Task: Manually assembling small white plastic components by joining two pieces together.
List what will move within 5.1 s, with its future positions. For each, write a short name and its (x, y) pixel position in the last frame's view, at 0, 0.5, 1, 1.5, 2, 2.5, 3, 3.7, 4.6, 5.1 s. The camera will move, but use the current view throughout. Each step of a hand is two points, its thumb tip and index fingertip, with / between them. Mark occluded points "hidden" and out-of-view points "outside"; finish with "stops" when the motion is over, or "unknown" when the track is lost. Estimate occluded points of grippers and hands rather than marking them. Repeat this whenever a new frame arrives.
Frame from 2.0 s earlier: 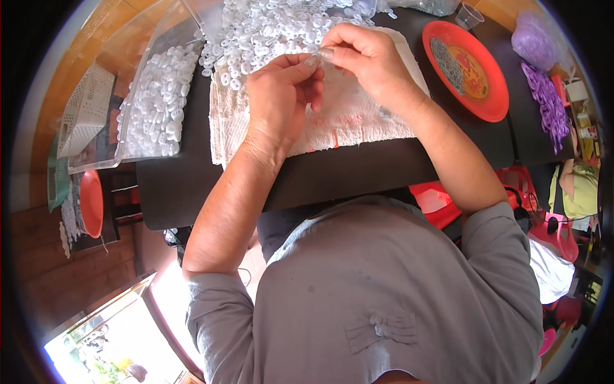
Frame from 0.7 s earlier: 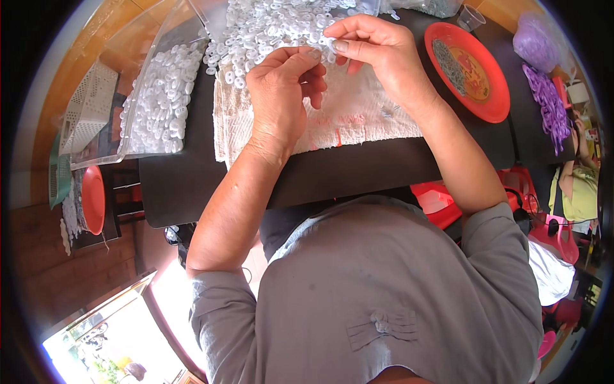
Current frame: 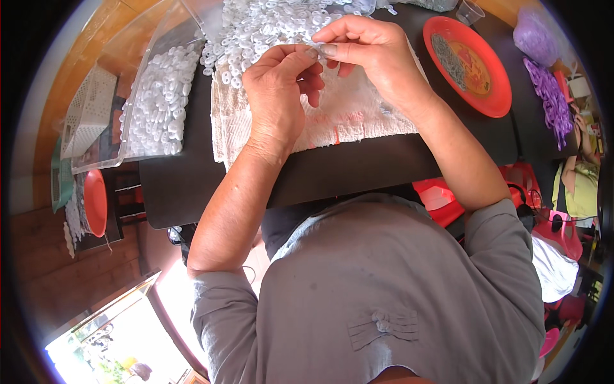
small white plastic base piece: (316, 51) (320, 53) (320, 54) (318, 55) (309, 51) (289, 45) (291, 47) (337, 65) hidden hidden
left hand: (309, 52)/(312, 55) (312, 52)/(315, 54) (314, 54)/(314, 57) (310, 55)/(312, 59) (306, 52)/(309, 58) (284, 47)/(289, 51) (286, 48)/(291, 51) (342, 75)/(335, 54) (127, 53)/(123, 44) (288, 72)/(284, 66)
right hand: (328, 47)/(317, 41) (334, 40)/(328, 49) (332, 43)/(327, 54) (325, 50)/(325, 61) (329, 52)/(333, 61) (334, 84)/(330, 79) (333, 89)/(327, 82) (340, 57)/(352, 72) (357, 23)/(352, 37) (360, 69)/(359, 67)

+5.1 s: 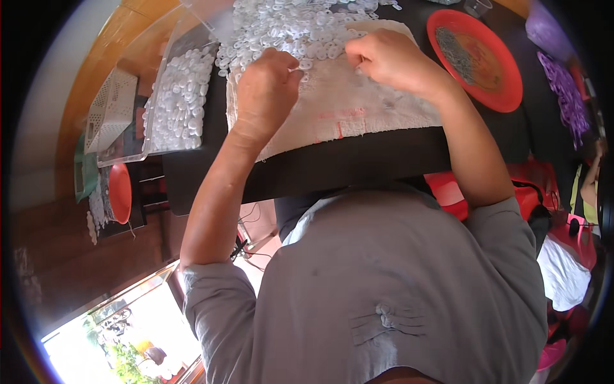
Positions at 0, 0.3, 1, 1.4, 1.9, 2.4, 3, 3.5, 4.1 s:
small white plastic base piece: (300, 67) (311, 74) (339, 60) (335, 72) (330, 69) (330, 63) (327, 58) (327, 57) (322, 61)
left hand: (297, 71)/(293, 65) (307, 78)/(302, 72) (334, 60)/(337, 60) (329, 63)/(335, 64) (324, 62)/(331, 60) (323, 62)/(327, 58) (320, 58)/(324, 58) (321, 60)/(323, 57) (320, 63)/(322, 63)
right hand: (366, 65)/(365, 64) (367, 81)/(369, 78) (350, 59)/(351, 55) (347, 63)/(340, 55) (344, 58)/(342, 55) (334, 58)/(335, 59) (342, 54)/(340, 49) (342, 56)/(333, 51) (336, 60)/(325, 56)

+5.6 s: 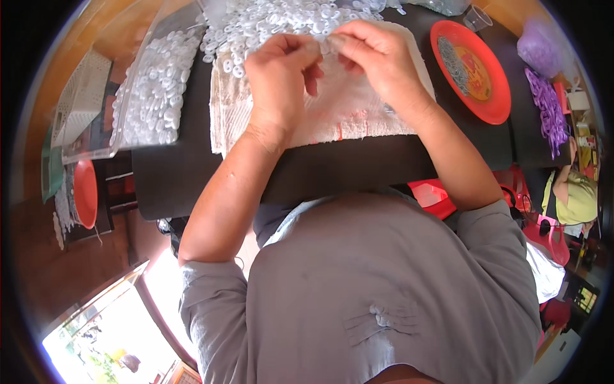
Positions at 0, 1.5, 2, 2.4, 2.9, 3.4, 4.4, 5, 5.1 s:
small white plastic base piece: (320, 43) (310, 25) (320, 37) (322, 40) (329, 41) (326, 46) hidden (333, 43) (341, 53)
small white plastic ring: hidden (336, 20) (332, 29) (333, 31) (331, 33) (328, 41) hidden hidden hidden
left hand: (312, 44)/(312, 46) (302, 28)/(305, 31) (314, 38)/(315, 40) (317, 41)/(319, 43) (323, 41)/(324, 43) (321, 44)/(322, 48) (290, 28)/(298, 32) (325, 56)/(330, 37) (337, 63)/(339, 40)
right hand: (338, 47)/(333, 47) (341, 24)/(337, 22) (342, 30)/(333, 26) (342, 31)/(334, 29) (344, 34)/(335, 34) (336, 39)/(331, 47) (340, 72)/(336, 69) (345, 49)/(354, 60) (346, 49)/(354, 59)

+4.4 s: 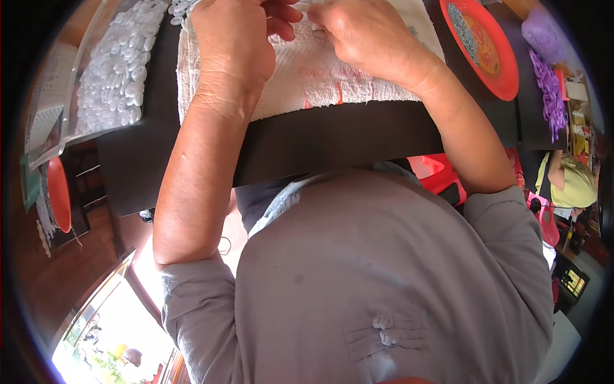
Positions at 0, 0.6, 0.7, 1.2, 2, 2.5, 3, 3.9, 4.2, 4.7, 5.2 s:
small white plastic base piece: hidden outside (338, 8) (340, 9) hidden hidden hidden hidden hidden hidden hidden
small white plastic base piece: hidden hidden hidden hidden hidden hidden hidden (296, 19) (296, 19) (296, 19) (283, 10)
left hand: outside (318, 9)/outside (333, 18)/outside (345, 20)/(331, 2) unknown
right hand: (335, 30)/(330, 27) (342, 3)/(352, 16) (344, 3)/(353, 16) outside/(351, 14) outside outside outside (300, 24)/(307, 23) (328, 1)/(326, 3) outside outside

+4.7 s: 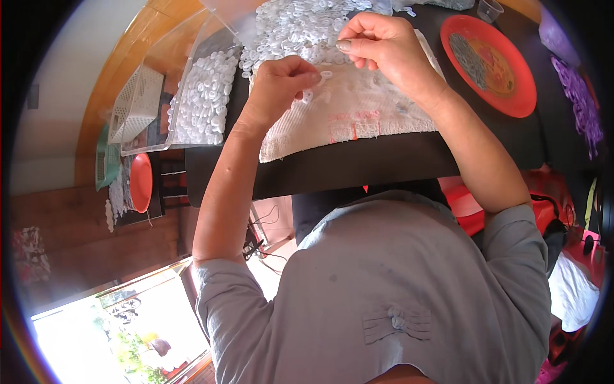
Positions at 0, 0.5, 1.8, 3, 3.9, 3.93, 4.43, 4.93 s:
small white plastic base piece: (326, 74) (318, 67) (332, 52) (333, 52) (341, 58) (341, 58) (331, 56) (331, 53)
left hand: (315, 80)/(311, 78) (310, 69)/(307, 62) (329, 57)/(331, 53) (326, 55)/(329, 57) (332, 57)/(334, 59) (332, 57)/(334, 59) (329, 60)/(330, 63) (325, 55)/(327, 57)

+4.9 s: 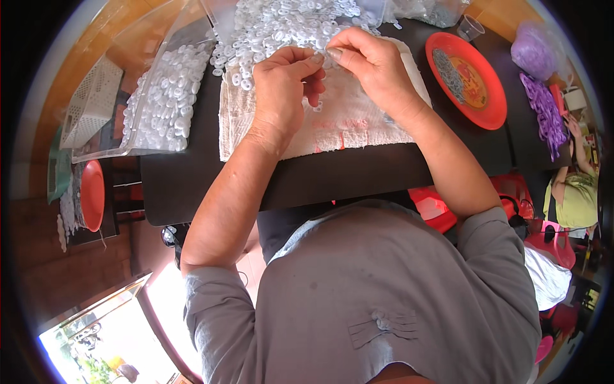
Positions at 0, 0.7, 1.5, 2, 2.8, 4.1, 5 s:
small white plastic base piece: (323, 55) (302, 45) (276, 38) (292, 41) (322, 54) (324, 50) (326, 58)
small white plastic ring: hidden hidden (297, 104) (321, 62) (325, 53) (326, 43) (328, 54)
left hand: (317, 56)/(318, 59) (299, 48)/(302, 52) (272, 41)/(276, 44) (285, 42)/(290, 46) (314, 53)/(318, 60) (318, 54)/(320, 55) (322, 63)/(324, 65)
right hand: (336, 52)/(334, 50) (334, 54)/(333, 55) (312, 101)/(304, 95) (324, 68)/(323, 62) (333, 54)/(328, 51) (337, 46)/(326, 44) (335, 52)/(331, 62)

